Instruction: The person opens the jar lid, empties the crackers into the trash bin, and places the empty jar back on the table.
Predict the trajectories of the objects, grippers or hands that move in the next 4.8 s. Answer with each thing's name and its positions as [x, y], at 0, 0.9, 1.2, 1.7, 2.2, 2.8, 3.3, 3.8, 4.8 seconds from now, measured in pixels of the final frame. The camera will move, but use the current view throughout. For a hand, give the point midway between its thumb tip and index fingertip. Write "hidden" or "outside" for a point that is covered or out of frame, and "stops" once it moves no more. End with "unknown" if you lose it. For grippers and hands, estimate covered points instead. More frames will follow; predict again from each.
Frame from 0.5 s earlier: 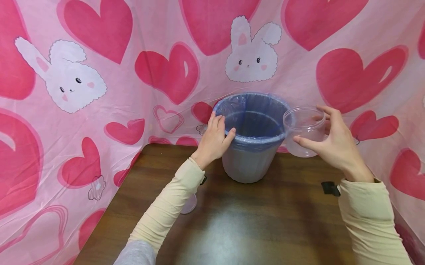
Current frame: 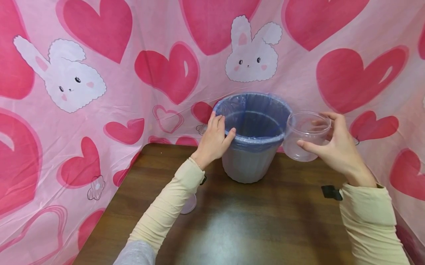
clear plastic jar: [306, 136] [298, 148] [293, 152] [288, 160] [283, 165] [278, 168] [273, 173] [266, 178] [260, 184]
right hand: [312, 128] [307, 145] [302, 151] [296, 158] [292, 163] [285, 168] [281, 173] [273, 178] [266, 183]

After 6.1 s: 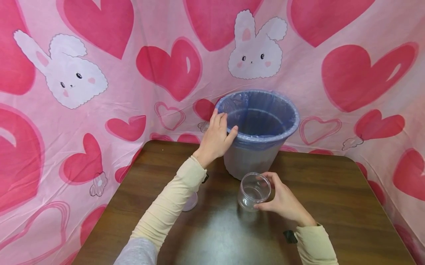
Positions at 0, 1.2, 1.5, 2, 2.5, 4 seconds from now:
clear plastic jar: [254, 192] [251, 197] [250, 199] [249, 201] [248, 204] [248, 206]
right hand: [258, 193] [255, 199] [254, 200] [253, 203] [252, 205] [251, 207]

